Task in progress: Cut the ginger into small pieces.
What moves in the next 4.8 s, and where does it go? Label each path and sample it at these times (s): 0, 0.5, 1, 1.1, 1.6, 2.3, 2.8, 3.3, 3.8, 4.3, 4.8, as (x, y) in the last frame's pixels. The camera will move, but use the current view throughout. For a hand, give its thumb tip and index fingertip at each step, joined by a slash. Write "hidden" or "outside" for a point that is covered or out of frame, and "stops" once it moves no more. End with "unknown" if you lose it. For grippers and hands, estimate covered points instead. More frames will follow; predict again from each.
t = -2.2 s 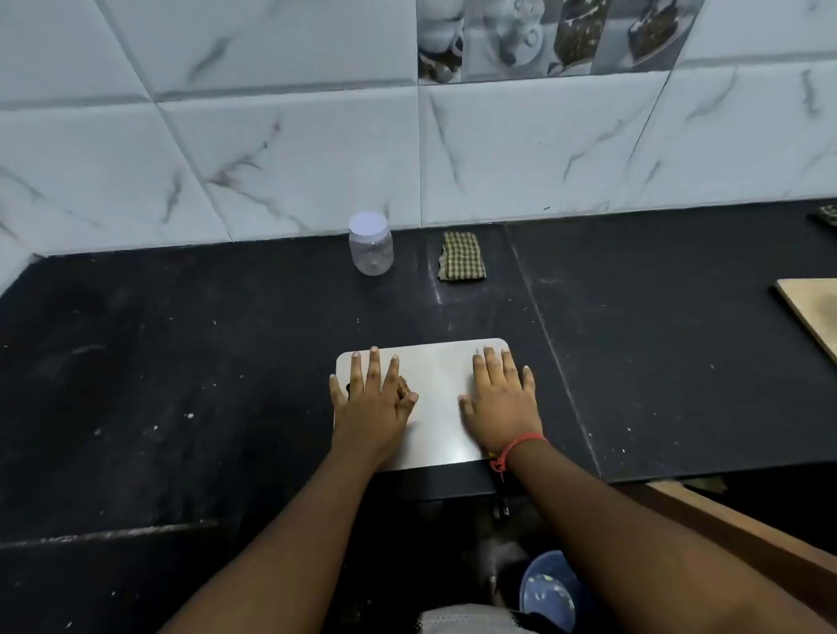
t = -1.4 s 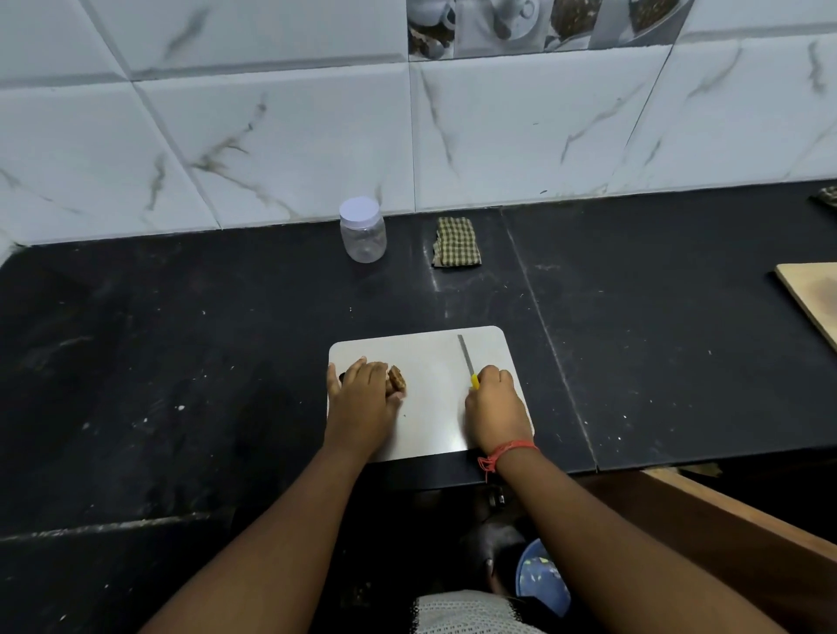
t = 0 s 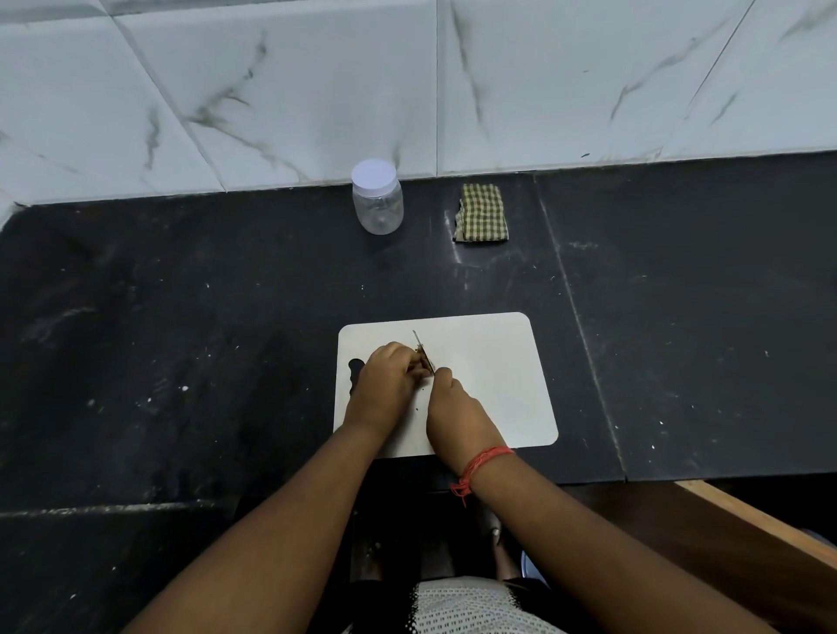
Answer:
yellow-handled knife: (433, 371) (433, 372) (434, 375) (432, 374) (436, 378) (436, 379) (436, 377) (446, 382) (473, 396) (490, 373) (497, 372)
left hand: (419, 369)/(421, 369) (418, 371)/(418, 368) (415, 375)/(417, 380) (415, 375)/(417, 378) (413, 374)/(415, 379) (412, 372)/(413, 376) (411, 372)/(415, 374) (413, 371)/(416, 373) (417, 368)/(405, 358) (441, 363)/(439, 363) (439, 353)/(443, 354)
right hand: (450, 401)/(439, 383) (449, 403)/(438, 393) (450, 405)/(441, 395) (448, 403)/(440, 394) (455, 410)/(445, 404) (460, 407)/(451, 398) (462, 410)/(452, 400) (472, 414)/(462, 402) (470, 414)/(466, 418) (483, 388)/(476, 392) (488, 383)/(484, 392)

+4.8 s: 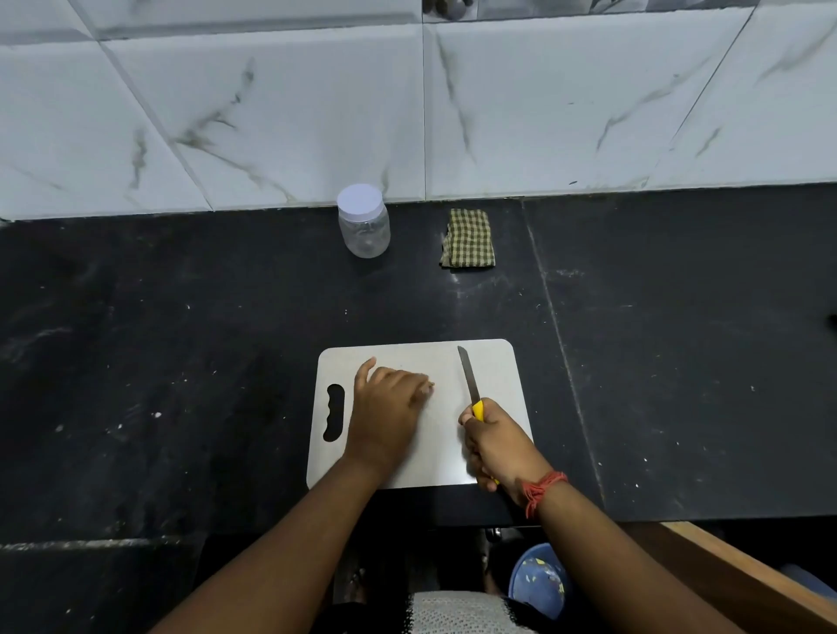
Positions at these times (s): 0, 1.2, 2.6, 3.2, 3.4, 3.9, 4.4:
yellow-handled knife: (477, 405) (486, 407) (494, 426) (533, 420) (539, 417) (536, 413) (456, 412)
oval ginger slice: hidden (454, 396) (468, 396) (489, 395) (500, 397) stops
left hand: (420, 383)/(424, 384) (453, 403)/(438, 401) (456, 399)/(453, 395) (486, 405)/(478, 386) (502, 407)/(486, 386) (480, 390)/(468, 374) (394, 396)/(377, 373)
right hand: (468, 417)/(464, 426) (475, 414)/(474, 428) (495, 442)/(497, 446) (526, 426)/(529, 440) (532, 424)/(535, 436) (526, 417)/(530, 432) (454, 421)/(456, 433)

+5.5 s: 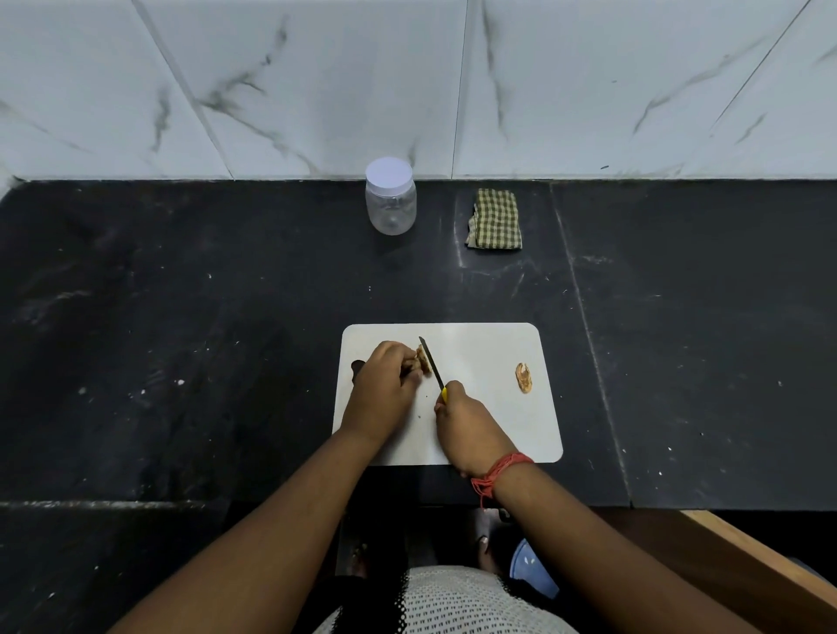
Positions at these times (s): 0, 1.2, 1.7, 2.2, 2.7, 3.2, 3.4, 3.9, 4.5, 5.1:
yellow-handled knife: (443, 390) (431, 378) (433, 378) (436, 385) (441, 392) (442, 393) (448, 405) (468, 404) (483, 388) (476, 389)
left hand: (414, 372)/(414, 365) (417, 371)/(412, 370) (416, 372)/(411, 376) (412, 371)/(408, 373) (410, 373)/(409, 374) (411, 368)/(407, 369) (410, 361)/(405, 364) (406, 365)/(412, 345) (445, 344)/(445, 333) (422, 379)/(433, 362)
right hand: (446, 405)/(446, 410) (452, 415)/(442, 403) (437, 404)/(440, 389) (439, 417)/(436, 398) (467, 437)/(476, 444) (470, 448)/(476, 454) (471, 453)/(475, 459) (461, 417)/(464, 428) (477, 400)/(476, 410) (469, 399)/(469, 409)

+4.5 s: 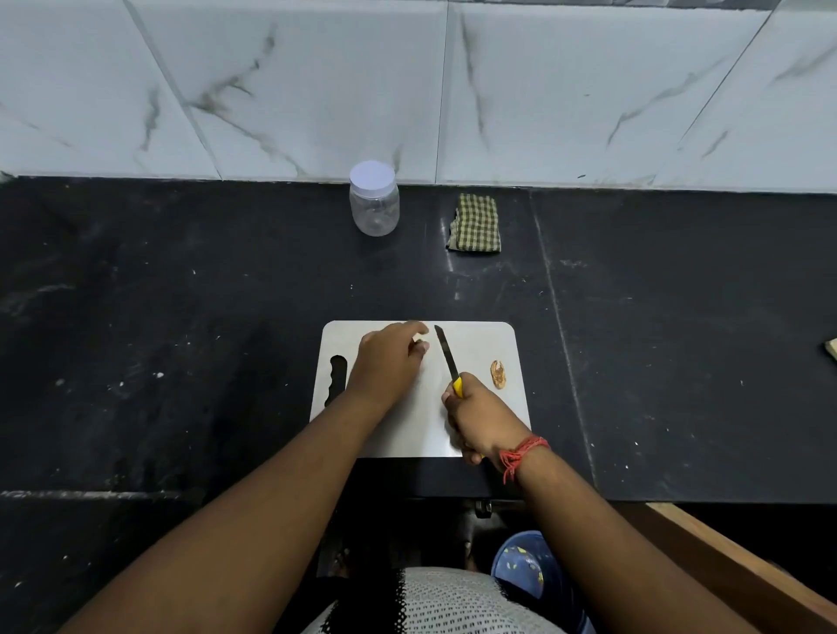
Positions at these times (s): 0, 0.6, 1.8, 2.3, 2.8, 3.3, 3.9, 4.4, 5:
yellow-handled knife: (456, 382) (450, 383) (434, 392) (431, 388) (428, 387) (426, 387) (426, 384) (427, 391) (434, 414)
small ginger chunk: (408, 361) (413, 367) stops
left hand: (422, 339)/(423, 330) (399, 374)/(411, 358) (418, 377)/(411, 373) (416, 379)/(410, 374) (413, 378)/(410, 373) (415, 378)/(409, 373) (413, 380)/(409, 377) stops
right hand: (450, 394)/(449, 403) (443, 393)/(443, 403) (431, 402)/(437, 409) (434, 402)/(436, 407) (432, 402)/(434, 408) (431, 403)/(430, 406) (431, 408)/(435, 401) (436, 418)/(432, 412) (447, 442)/(442, 445)

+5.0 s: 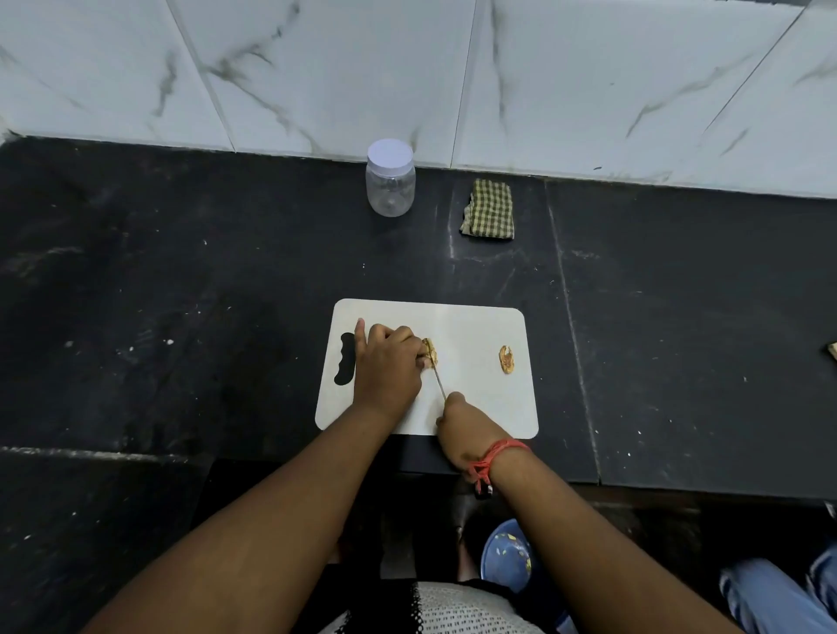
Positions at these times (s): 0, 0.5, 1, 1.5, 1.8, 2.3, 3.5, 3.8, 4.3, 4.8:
yellow-handled knife: (443, 393) (456, 414) (468, 383) (473, 372) (478, 375) (480, 370) (461, 382) (457, 381) stops
small ginger chunk: (425, 353) (427, 356) (415, 334) stops
left hand: (418, 358)/(417, 360) (420, 357)/(421, 359) (399, 341)/(405, 331) (428, 363)/(432, 351) (433, 368)/(434, 355) (413, 347)/(413, 340) (437, 365)/(438, 363) (437, 366)/(435, 367) stops
right hand: (455, 421)/(451, 424) (461, 437)/(459, 439) (456, 390)/(463, 403) (460, 379)/(463, 391) (465, 380)/(469, 392) (468, 377)/(471, 389) (462, 398)/(464, 400) (463, 400)/(460, 399) (453, 404)/(458, 392) (454, 404)/(458, 396)

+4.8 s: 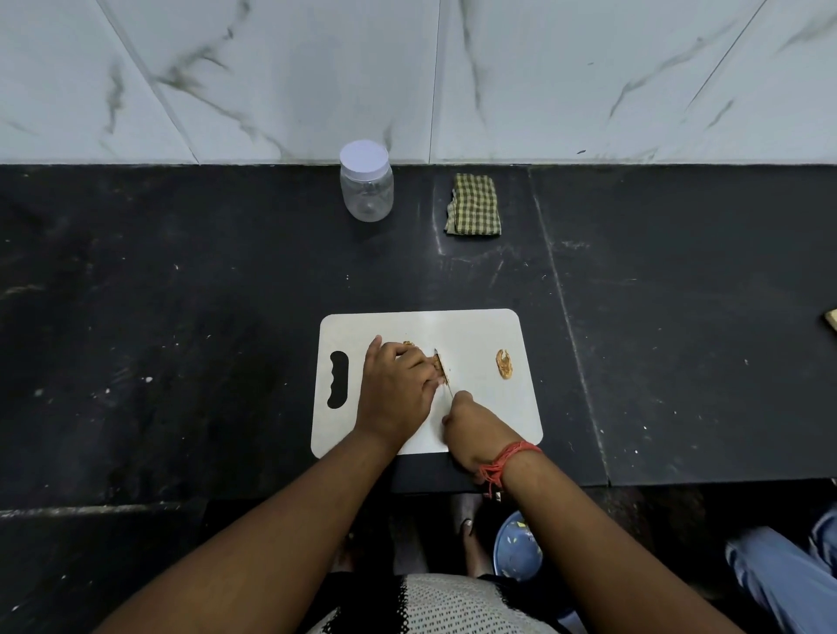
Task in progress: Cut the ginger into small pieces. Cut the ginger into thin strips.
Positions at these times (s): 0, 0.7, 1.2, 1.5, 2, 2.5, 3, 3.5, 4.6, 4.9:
yellow-handled knife: (450, 391) (464, 426) (471, 423) (459, 405) (454, 397) (454, 393) (454, 393) (454, 395) (462, 398) (464, 403)
right hand: (454, 419)/(457, 408) (471, 463)/(471, 460) (462, 432)/(471, 444) (459, 421)/(462, 426) (457, 420)/(458, 421) (456, 419)/(461, 419) (459, 426)/(460, 421) (458, 422)/(459, 419) (463, 418)/(468, 421) (474, 428)/(475, 419)

